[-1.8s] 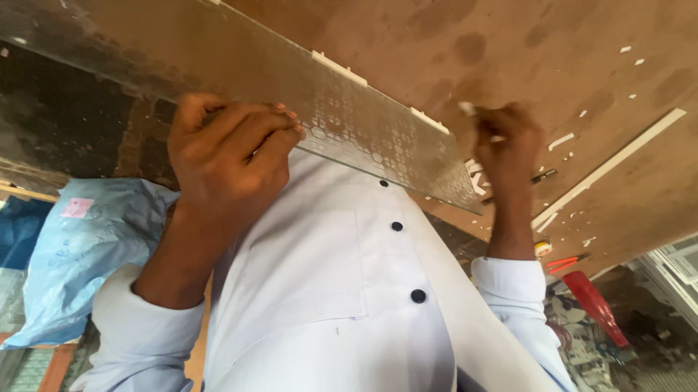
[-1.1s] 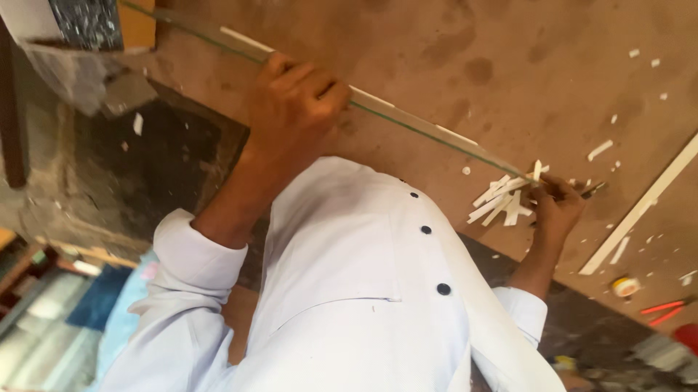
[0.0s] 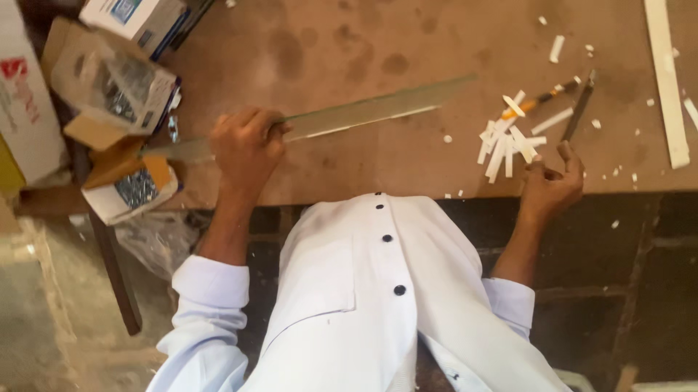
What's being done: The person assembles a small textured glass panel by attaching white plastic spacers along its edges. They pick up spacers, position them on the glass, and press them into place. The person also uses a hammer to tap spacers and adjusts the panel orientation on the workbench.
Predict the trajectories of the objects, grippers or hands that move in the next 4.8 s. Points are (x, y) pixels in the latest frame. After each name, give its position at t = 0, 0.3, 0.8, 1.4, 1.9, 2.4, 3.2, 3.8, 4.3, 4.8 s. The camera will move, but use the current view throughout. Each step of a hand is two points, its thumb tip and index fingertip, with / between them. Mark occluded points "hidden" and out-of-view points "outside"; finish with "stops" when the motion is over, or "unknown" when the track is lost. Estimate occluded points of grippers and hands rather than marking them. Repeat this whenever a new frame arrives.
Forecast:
textured glass panel with white spacers: (300, 125) (314, 97) (305, 78) (307, 87) (312, 83) (300, 77) (316, 86) (306, 70) (305, 77) (309, 80)
left hand: (283, 123)/(281, 123) (272, 100)/(268, 101) (240, 79)/(231, 77) (238, 83)/(228, 76) (252, 85)/(237, 74) (243, 80)/(230, 71) (252, 91)/(242, 80) (243, 77)/(233, 68) (249, 87)/(236, 76) (250, 89)/(239, 79)
right hand: (538, 160)/(563, 145) (525, 191)/(546, 181) (512, 193)/(528, 184) (506, 203)/(516, 191) (506, 200)/(516, 189) (501, 204)/(511, 193) (501, 208)/(511, 197) (501, 205)/(512, 193) (495, 207)/(505, 195) (494, 207)/(504, 195)

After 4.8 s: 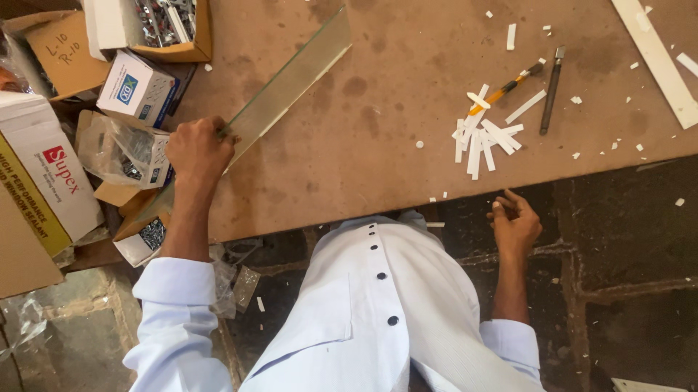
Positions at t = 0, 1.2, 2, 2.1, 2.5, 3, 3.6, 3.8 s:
left hand: (235, 135)/(224, 128) (224, 111)/(215, 112) (239, 118)/(232, 118) (240, 119)/(235, 119) (206, 106)/(184, 111) (269, 152)/(255, 147) (304, 156)/(299, 151) (296, 162)/(296, 158)
right hand: (497, 204)/(506, 190) (512, 205)/(521, 194) (525, 217)/(535, 207) (529, 223)/(540, 214) (526, 226)/(536, 214) (489, 228)/(501, 219) (495, 255)/(505, 249) (421, 287)/(426, 283)

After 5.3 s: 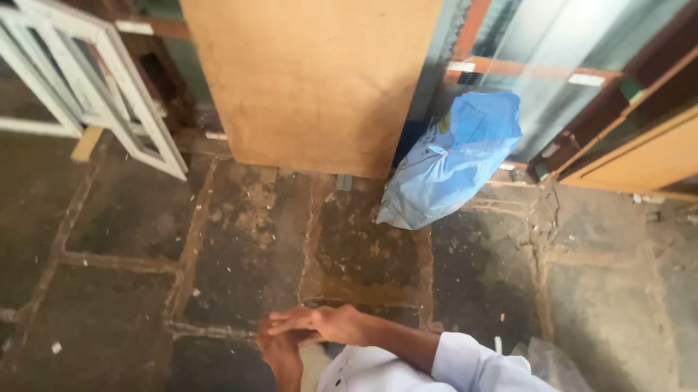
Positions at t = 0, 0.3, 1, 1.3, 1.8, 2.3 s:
left hand: (282, 318)/(278, 308) (260, 286)/(285, 266) (222, 225)/(251, 219) (249, 216)/(263, 219) (216, 167)/(224, 176) unknown
right hand: (316, 312)/(280, 324) (252, 327)/(232, 280) (382, 174)/(384, 163) (430, 71)/(440, 54) outside outside

